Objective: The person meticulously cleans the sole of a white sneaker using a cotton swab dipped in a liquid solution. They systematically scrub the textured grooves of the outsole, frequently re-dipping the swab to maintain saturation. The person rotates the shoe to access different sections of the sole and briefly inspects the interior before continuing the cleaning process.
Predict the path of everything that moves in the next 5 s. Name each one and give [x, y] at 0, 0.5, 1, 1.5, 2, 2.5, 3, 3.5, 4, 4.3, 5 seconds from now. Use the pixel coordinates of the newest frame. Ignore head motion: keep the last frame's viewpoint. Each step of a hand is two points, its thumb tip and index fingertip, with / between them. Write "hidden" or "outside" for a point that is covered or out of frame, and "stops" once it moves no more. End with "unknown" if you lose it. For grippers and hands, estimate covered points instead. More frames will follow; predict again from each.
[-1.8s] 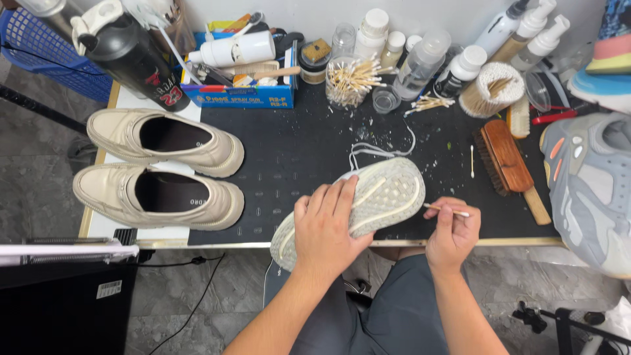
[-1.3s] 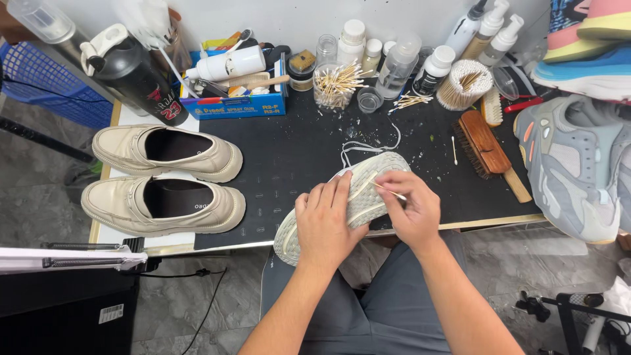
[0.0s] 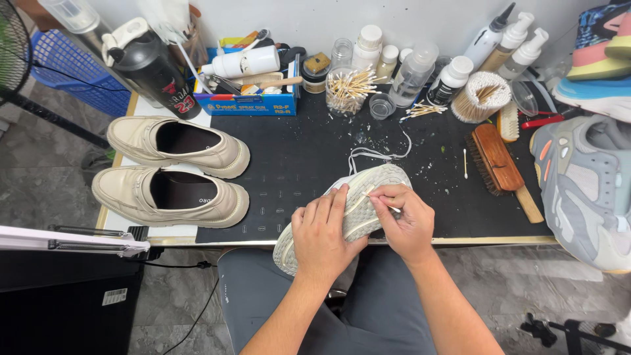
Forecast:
white sneaker: [343, 216] [345, 218] [343, 218] [345, 216] [342, 217] [301, 202] [305, 205] [304, 205] [305, 209] [310, 212] [316, 214]
wooden cotton swab: [384, 202] [385, 206] [386, 205] [403, 133] [399, 105] [398, 100] hidden hidden hidden hidden [424, 167]
small clear plastic cup: [382, 106] [382, 106] [382, 106] [382, 106] [382, 106] [382, 106] [378, 92] [386, 100] [407, 167] [402, 173] [405, 174]
left hand: [364, 234]/[344, 185] [365, 233]/[346, 186] [365, 234]/[347, 188] [368, 236]/[347, 187] [362, 239]/[341, 188] [320, 230]/[300, 177] [323, 232]/[306, 178] [322, 231]/[304, 177] [325, 227]/[305, 178] [332, 231]/[313, 180] [338, 230]/[319, 184]
right hand: [373, 198]/[384, 205] [375, 201]/[387, 208] [377, 201]/[388, 207] [402, 133]/[402, 133] [401, 97]/[407, 104] [401, 104]/[400, 95] [371, 115]/[394, 81] [380, 119]/[399, 96] [402, 185]/[412, 155] [402, 187]/[415, 161] [419, 167]/[415, 158]

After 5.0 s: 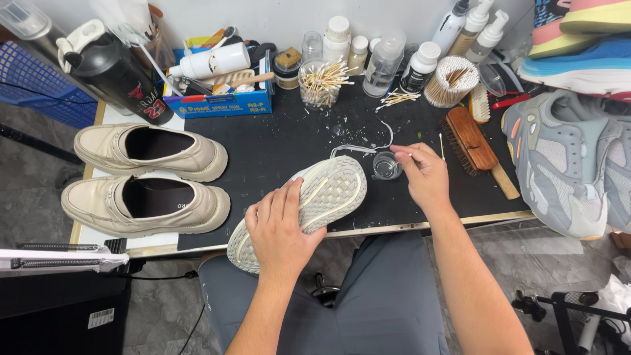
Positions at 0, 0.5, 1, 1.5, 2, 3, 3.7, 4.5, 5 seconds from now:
white sneaker: [298, 211] [295, 211] [303, 212] [309, 209] [308, 210] [311, 212] [315, 211] stops
wooden cotton swab: [402, 156] [400, 162] [346, 179] [339, 192] [338, 194] hidden hidden [348, 200] [349, 201]
left hand: [322, 226]/[298, 179] [324, 226]/[299, 181] [340, 230]/[295, 182] [328, 210]/[305, 182] [328, 209]/[304, 183] [332, 213]/[311, 183] [334, 219]/[315, 183] [344, 221]/[321, 186] [343, 221]/[322, 186]
right hand: [396, 155]/[393, 148] [411, 154]/[402, 151] [344, 180]/[340, 174] [332, 194]/[332, 189] [328, 195]/[331, 191] [331, 201]/[330, 194] [333, 202]/[333, 196] [342, 203]/[344, 199] [340, 207]/[342, 202]

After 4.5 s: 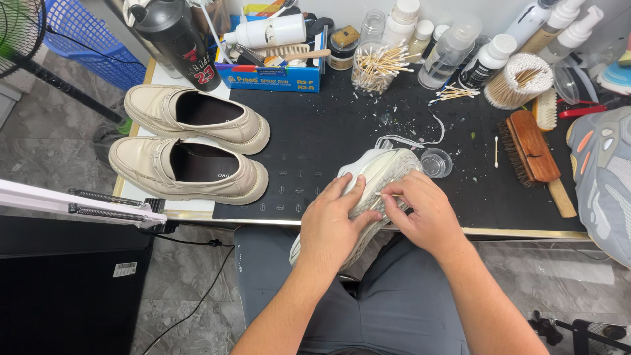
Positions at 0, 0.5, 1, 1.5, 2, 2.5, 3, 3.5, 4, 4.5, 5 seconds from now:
wooden cotton swab: [391, 196] [393, 197] [393, 200] [393, 202] [393, 205] [391, 206] [391, 207] [391, 208] [394, 207] [391, 211] hidden
right hand: [384, 198]/[388, 194] [382, 202]/[386, 197] [381, 202]/[385, 195] [384, 202]/[388, 199] [382, 203]/[385, 198] [379, 209]/[383, 203] [380, 207]/[385, 203] [380, 206]/[384, 201] [380, 209]/[385, 204] [380, 211]/[385, 207] [381, 211]/[386, 210]

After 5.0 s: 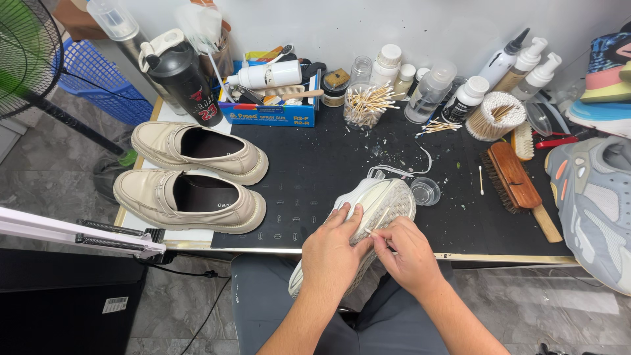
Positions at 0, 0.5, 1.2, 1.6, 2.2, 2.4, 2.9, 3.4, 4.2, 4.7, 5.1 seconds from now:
white sneaker: [352, 235] [352, 236] [353, 238] [353, 238] [353, 240] [353, 240] [353, 238] [353, 240] [330, 196] [328, 186] [330, 180]
wooden cotton swab: hidden hidden [387, 241] hidden hidden hidden hidden hidden hidden hidden [419, 133]
small clear plastic cup: [424, 191] [424, 191] [424, 191] [424, 191] [424, 191] [424, 191] [424, 191] [424, 191] [420, 196] [415, 157] [404, 147]
left hand: [373, 240]/[358, 206] [374, 239]/[359, 204] [376, 242]/[359, 208] [375, 240]/[358, 206] [375, 245]/[361, 208] [374, 243]/[359, 208] [374, 241]/[360, 205] [374, 241]/[359, 209] [346, 224]/[344, 163] [343, 212]/[346, 165] [343, 211]/[344, 160]
right hand: [374, 237]/[379, 235] [373, 236]/[378, 234] [374, 238]/[380, 236] [372, 236]/[377, 235] [373, 238]/[377, 237] [373, 238]/[378, 239] [373, 238]/[378, 237] [373, 238]/[379, 237] [409, 210]/[437, 198] [403, 166]/[425, 150] [392, 159]/[423, 147]

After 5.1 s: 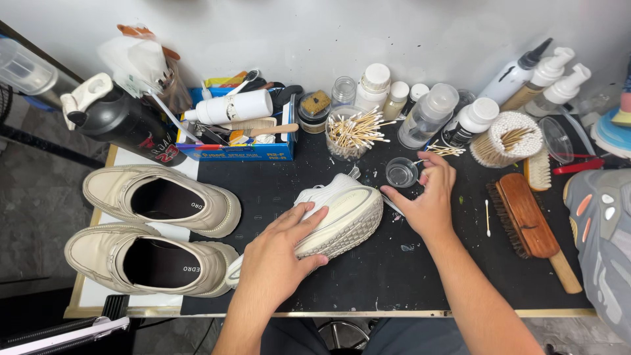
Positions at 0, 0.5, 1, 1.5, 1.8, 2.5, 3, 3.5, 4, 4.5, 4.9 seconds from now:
white sneaker: [311, 229] [314, 229] [320, 236] [328, 238] [328, 238] [320, 236] stops
wooden cotton swab: [418, 163] [426, 162] [454, 170] [420, 174] [419, 177] [364, 214] [351, 208] [351, 204] [353, 205] [348, 204] [345, 201]
left hand: [324, 265]/[327, 205] [324, 244]/[312, 198] [320, 244]/[304, 212] [355, 257]/[315, 214] stops
right hand: [388, 190]/[422, 180] [424, 184]/[443, 190] [451, 171]/[450, 177] [420, 175]/[420, 170] [416, 178]/[416, 171] [359, 216]/[365, 212] [342, 209]/[347, 204] [342, 207]/[345, 203] [345, 208]/[347, 206] [344, 207]/[343, 204] [341, 205]/[339, 203]

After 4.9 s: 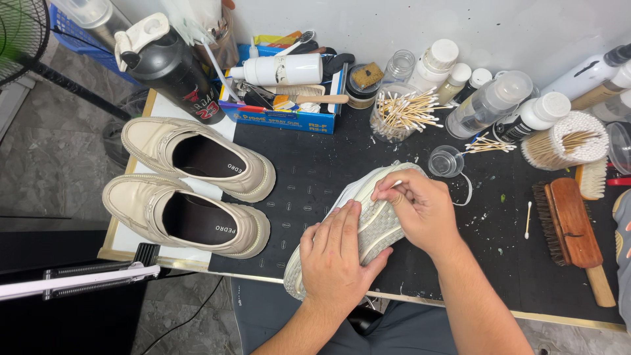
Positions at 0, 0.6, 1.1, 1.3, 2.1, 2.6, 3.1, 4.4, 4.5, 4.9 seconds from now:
wooden cotton swab: [387, 188] [395, 187] [402, 204] [399, 207] [398, 205] [398, 205] [396, 206] [388, 218] stops
right hand: [382, 192]/[380, 190] [388, 191]/[390, 187] [390, 207]/[399, 203] [390, 210]/[396, 205] [388, 206]/[396, 203] [388, 204]/[397, 204] [387, 206]/[395, 203] [380, 217]/[388, 215] stops

